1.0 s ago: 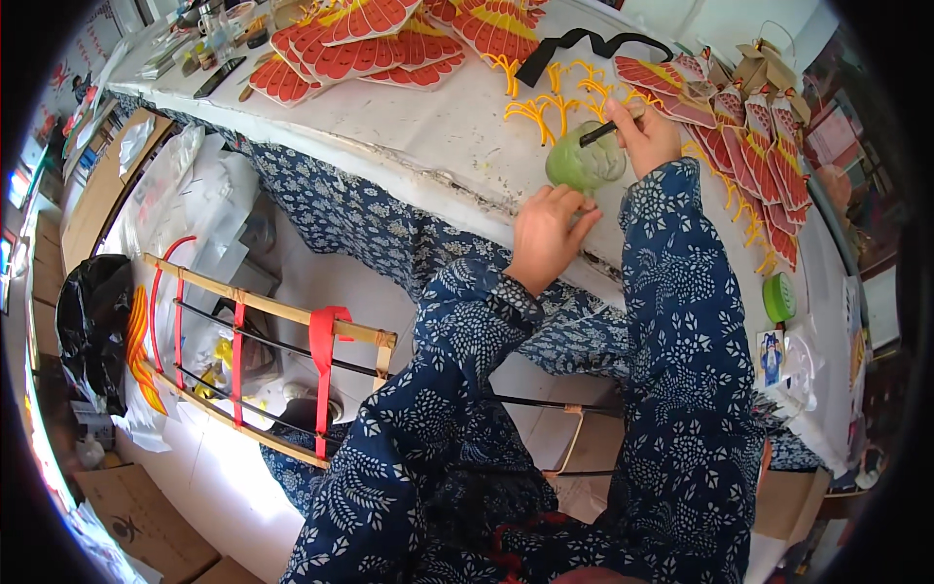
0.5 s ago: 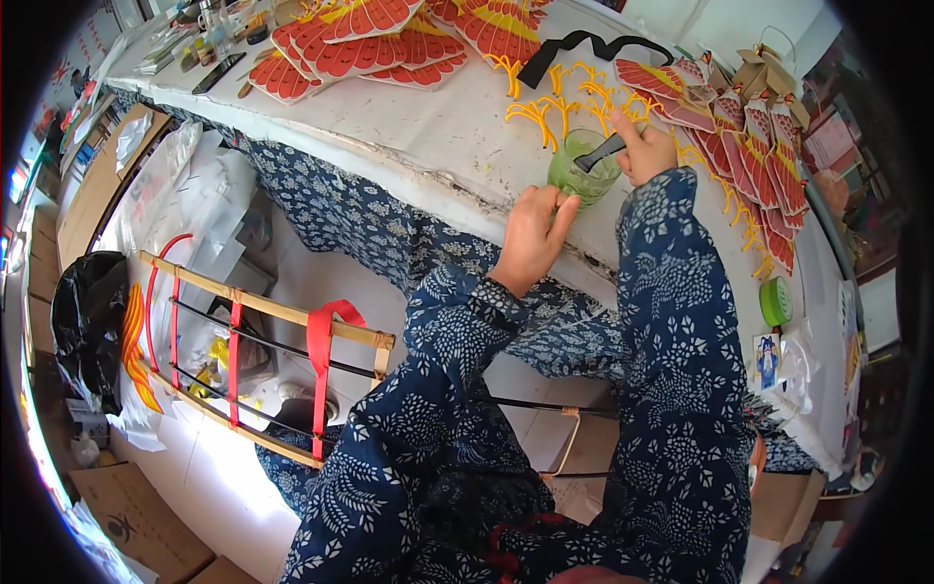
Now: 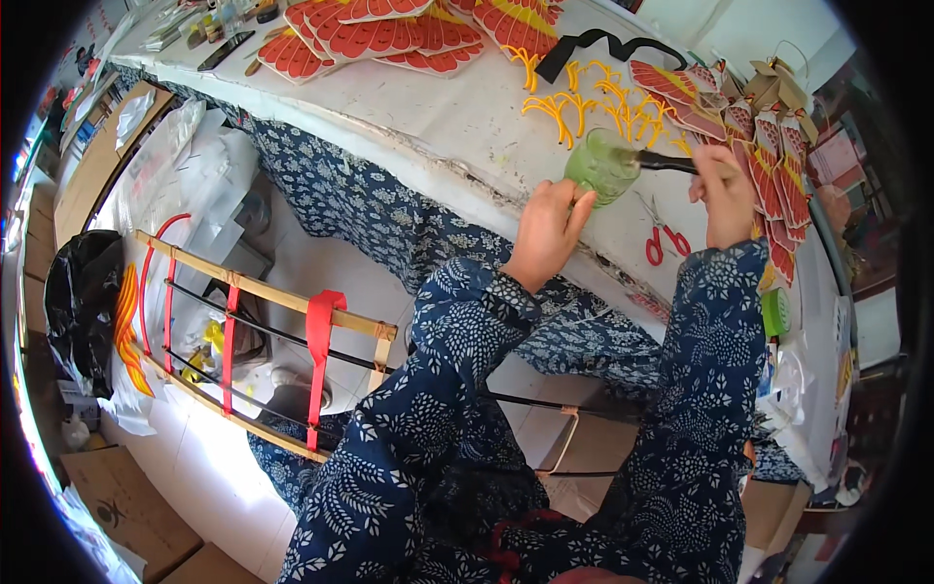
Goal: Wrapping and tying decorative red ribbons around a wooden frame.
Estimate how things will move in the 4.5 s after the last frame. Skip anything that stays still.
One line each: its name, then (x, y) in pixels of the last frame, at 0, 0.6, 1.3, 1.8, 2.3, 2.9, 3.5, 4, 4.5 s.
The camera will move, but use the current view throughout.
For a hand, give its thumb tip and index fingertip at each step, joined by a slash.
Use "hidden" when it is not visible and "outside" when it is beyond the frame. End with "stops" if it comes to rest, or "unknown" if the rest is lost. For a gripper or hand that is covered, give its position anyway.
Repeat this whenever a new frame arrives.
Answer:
black-handled glue brush: (668, 162) (659, 164) (530, 328) (359, 405) (353, 407) (351, 398) (343, 386) stops
left hand: (592, 199)/(578, 205) (591, 202)/(575, 209) (373, 366)/(357, 345) (323, 358)/(320, 355) (320, 350)/(318, 347) stops
right hand: (697, 149)/(691, 148) (690, 162)/(688, 160) (573, 356)/(568, 338) (382, 422)/(372, 413) (388, 437)/(384, 427) (370, 412)/(361, 402) (359, 401)/(351, 391) stops

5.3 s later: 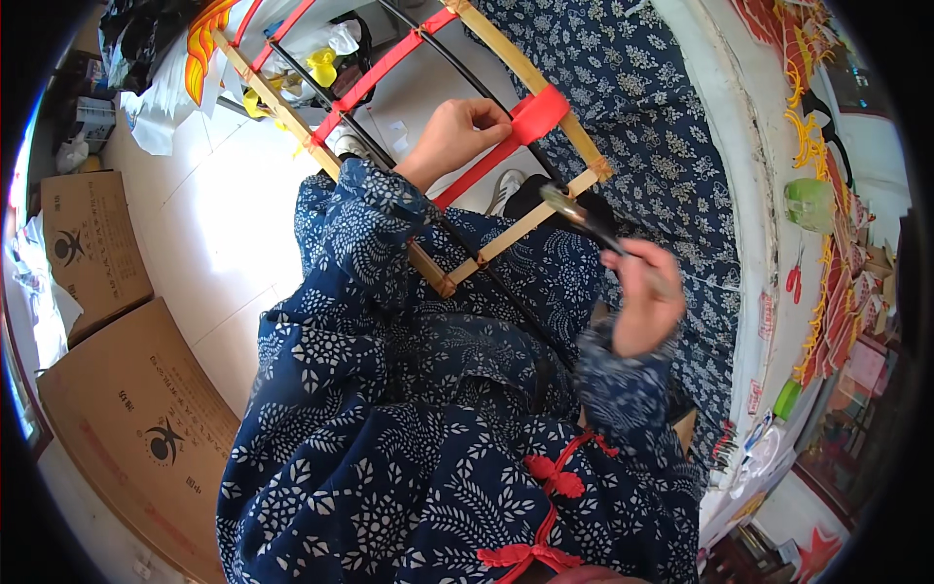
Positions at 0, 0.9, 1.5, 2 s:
black-handled glue brush: (595, 229) (543, 206) (853, 447) (846, 400)
wide red ribbon: (530, 123) (533, 122) (540, 126) (572, 195)
left hand: (511, 130)/(505, 130) (509, 129)/(504, 129) (509, 152)/(513, 143) (538, 224)/(546, 212)
right hand: (641, 260)/(639, 248) (558, 224)/(558, 214) (836, 468)/(837, 455) (833, 427)/(831, 417)

